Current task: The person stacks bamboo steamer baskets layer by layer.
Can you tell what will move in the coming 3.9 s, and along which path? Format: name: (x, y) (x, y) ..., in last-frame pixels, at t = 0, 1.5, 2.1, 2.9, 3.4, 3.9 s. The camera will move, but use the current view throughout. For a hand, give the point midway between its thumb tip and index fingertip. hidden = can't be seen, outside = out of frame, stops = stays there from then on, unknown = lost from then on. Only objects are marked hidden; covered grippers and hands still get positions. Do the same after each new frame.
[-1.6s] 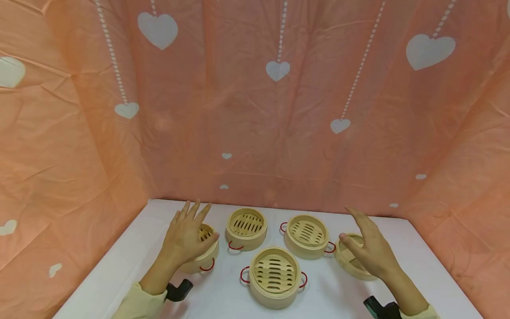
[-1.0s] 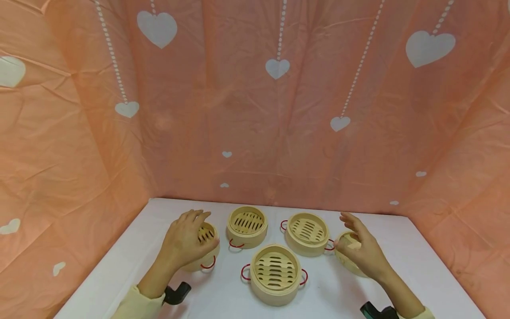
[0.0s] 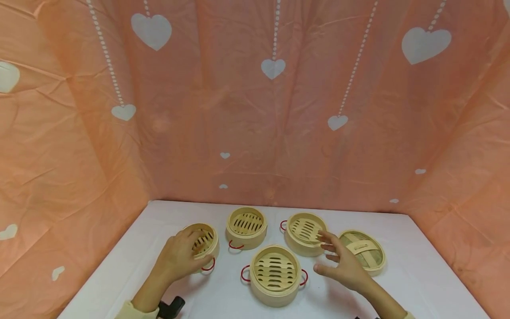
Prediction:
bamboo steamer basket with red handles: (198, 246) (198, 246) (197, 245) (198, 247) (200, 247) (210, 247)
left hand: (205, 246) (196, 260) (195, 261) (194, 263) (198, 266) (207, 267)
right hand: (313, 248) (301, 270) (297, 272) (292, 272) stops

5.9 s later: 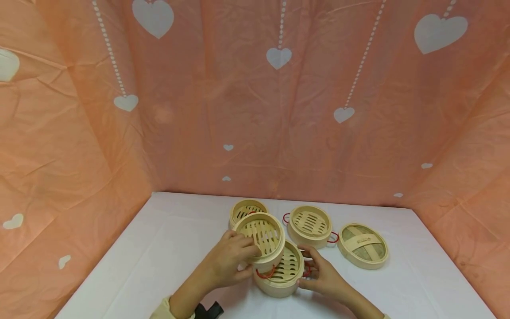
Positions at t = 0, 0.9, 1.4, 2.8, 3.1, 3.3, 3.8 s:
bamboo steamer basket with red handles: (259, 243) (274, 251) (278, 253) stops
left hand: (252, 264) (263, 273) (267, 276) (269, 275) stops

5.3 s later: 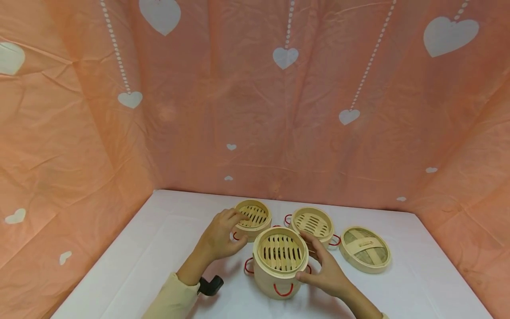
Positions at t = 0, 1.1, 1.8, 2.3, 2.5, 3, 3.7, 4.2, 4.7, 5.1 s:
bamboo steamer basket with red handles: (252, 220) (252, 219) (252, 220) (252, 219) (252, 219) (252, 220) (250, 219) (248, 217) (248, 211) (250, 208)

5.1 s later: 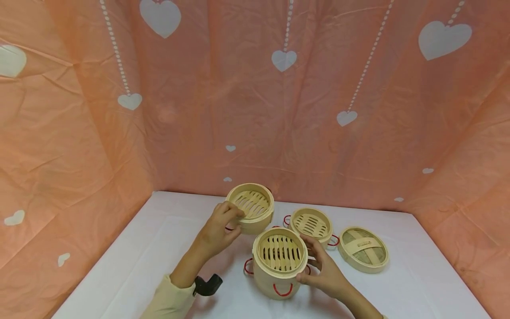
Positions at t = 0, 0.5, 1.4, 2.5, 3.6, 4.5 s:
bamboo steamer basket with red handles: (249, 208) (258, 212) (270, 230) (280, 241) (283, 244) (283, 246)
left hand: (239, 222) (242, 227) (248, 243) (258, 254) (262, 257) (263, 259)

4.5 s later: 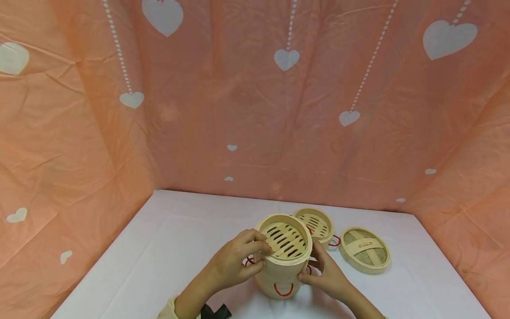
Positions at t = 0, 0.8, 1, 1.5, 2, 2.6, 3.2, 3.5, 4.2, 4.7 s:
left hand: (263, 259) (264, 258) (265, 258) (261, 241) (263, 241) stops
right hand: (297, 253) (297, 253) (297, 253) (307, 255) (320, 251) (313, 239) (308, 238) stops

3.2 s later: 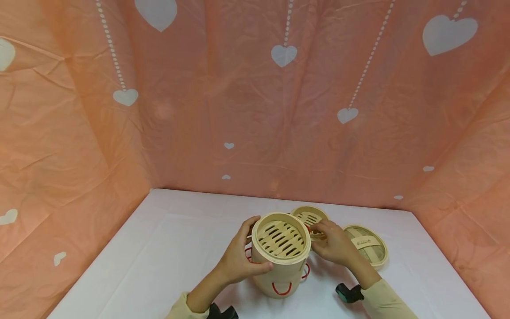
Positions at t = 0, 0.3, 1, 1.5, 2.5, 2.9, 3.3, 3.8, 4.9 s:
bamboo steamer basket with red handles: (311, 224) (311, 225) (310, 224) (311, 223) (317, 211) (319, 208) (319, 202) (316, 200) (297, 213)
right hand: (306, 237) (306, 238) (306, 237) (307, 236) (318, 221) (321, 217) (321, 212) (321, 212) (305, 228)

